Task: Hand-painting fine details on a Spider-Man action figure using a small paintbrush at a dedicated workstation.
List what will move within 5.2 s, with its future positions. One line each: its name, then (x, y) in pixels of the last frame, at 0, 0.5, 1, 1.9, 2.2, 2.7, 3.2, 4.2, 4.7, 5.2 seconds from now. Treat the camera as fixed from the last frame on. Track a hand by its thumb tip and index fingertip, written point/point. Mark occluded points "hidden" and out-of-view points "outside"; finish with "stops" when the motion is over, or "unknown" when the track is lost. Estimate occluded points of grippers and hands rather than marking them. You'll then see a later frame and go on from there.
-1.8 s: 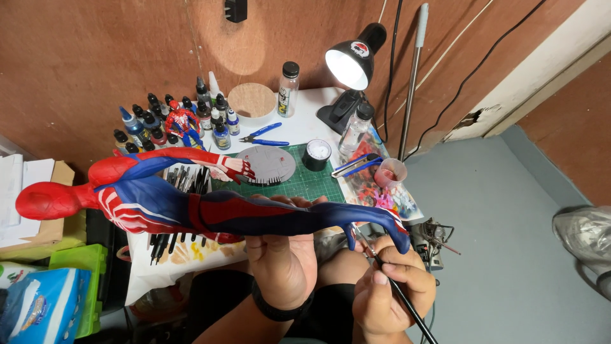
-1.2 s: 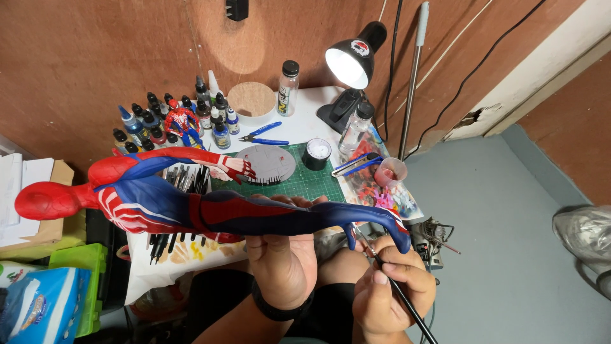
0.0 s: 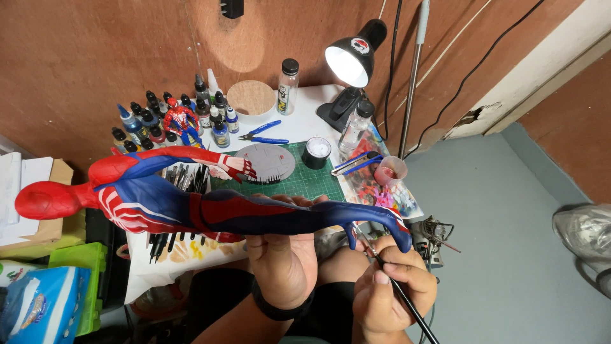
large Spider-Man figure: (207, 210) (205, 210) (204, 209) (199, 226) (199, 232) (193, 165) (204, 160) (238, 155) (281, 168) (287, 181)
black fine-tipped paintbrush: (399, 290) (399, 290) (400, 291) (401, 299) (401, 300) (406, 273) (361, 161) (388, 210) (346, 232) (353, 215)
left hand: (273, 224)/(307, 184) (276, 223)/(292, 206) (279, 226)/(267, 197) (285, 230)/(269, 209) (277, 230)/(270, 215) (260, 189)/(248, 168) (237, 183)/(244, 182) (240, 174)/(250, 179) (282, 193)/(281, 172) (289, 222)/(284, 226)
right hand: (383, 273)/(389, 274) (385, 276)/(392, 276) (384, 276)/(392, 276) (386, 283)/(392, 281) (385, 282)/(391, 281) (383, 245)/(388, 242) (345, 156)/(344, 154) (366, 186)/(360, 178) (309, 212)/(327, 200) (313, 217)/(327, 202)

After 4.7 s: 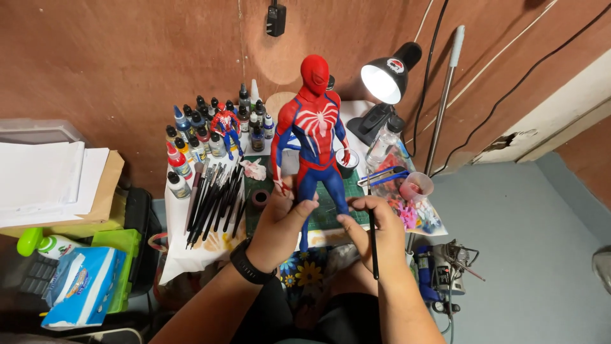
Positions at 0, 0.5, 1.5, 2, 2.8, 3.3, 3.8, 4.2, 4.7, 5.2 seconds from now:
large Spider-Man figure: (317, 173) (320, 186) (304, 153) (322, 168) (338, 163) (337, 166) (337, 168) (339, 168) stops
black fine-tipped paintbrush: (372, 239) (380, 224) (425, 292) (422, 308) (416, 315) (408, 304) stops
left hand: (317, 195)/(317, 176) (322, 223)/(316, 226) (317, 199)/(316, 196) (331, 226)/(323, 207) (363, 218)/(343, 216) (369, 219)/(349, 216) (368, 225)/(348, 220) (371, 226)/(351, 221) stops
right hand: (339, 217)/(356, 206) (341, 222)/(356, 209) (401, 282)/(405, 272) (391, 295)/(390, 285) (379, 296)/(381, 288) (382, 290)/(382, 284) stops

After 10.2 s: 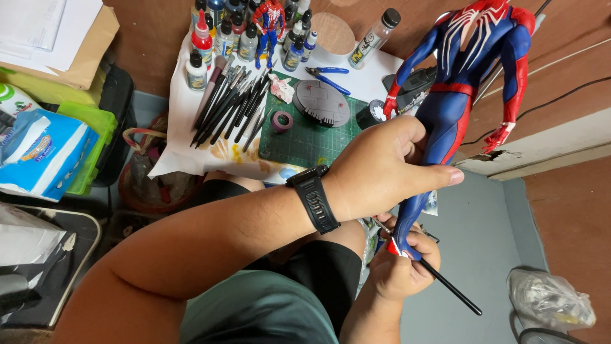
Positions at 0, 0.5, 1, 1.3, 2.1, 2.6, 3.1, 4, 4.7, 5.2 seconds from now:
large Spider-Man figure: (446, 104) (446, 104) (447, 105) (448, 105) (449, 105) (449, 105) (449, 106) (364, 77) (345, 81) (353, 87)
black fine-tipped paintbrush: (426, 265) (427, 265) (426, 265) (426, 265) (426, 266) (426, 266) (426, 267) (439, 214) (416, 138) (451, 215)
left hand: (459, 177)/(425, 164) (459, 179)/(425, 166) (459, 179)/(426, 166) (461, 178)/(426, 165) (462, 179)/(420, 164) (461, 179)/(420, 164) (462, 179)/(421, 165) (361, 133)/(358, 130) (350, 130)/(346, 122) (351, 129)/(351, 124)
right hand: (401, 241)/(399, 240) (402, 242)/(399, 240) (403, 244)/(399, 239) (404, 246)/(400, 242) (404, 245)/(401, 243) (404, 246)/(401, 243) (405, 246)/(402, 244) (420, 194)/(422, 190) (402, 129)/(401, 127) (426, 194)/(428, 188)

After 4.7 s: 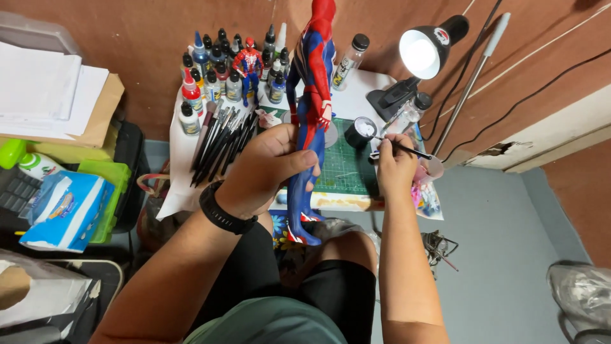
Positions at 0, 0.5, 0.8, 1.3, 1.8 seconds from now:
large Spider-Man figure: (310, 111) (315, 116) (323, 115) stops
black fine-tipped paintbrush: (401, 147) (437, 219) (416, 305) (395, 307) (384, 308)
left hand: (321, 153)/(320, 145) (318, 154)/(320, 148) (317, 161)/(323, 154) (322, 160)/(323, 158) (322, 159)/(325, 161)
right hand: (386, 141)/(385, 139) (409, 202)/(411, 196) (389, 285)/(392, 277) (378, 292)/(378, 287) (370, 294)/(371, 288)

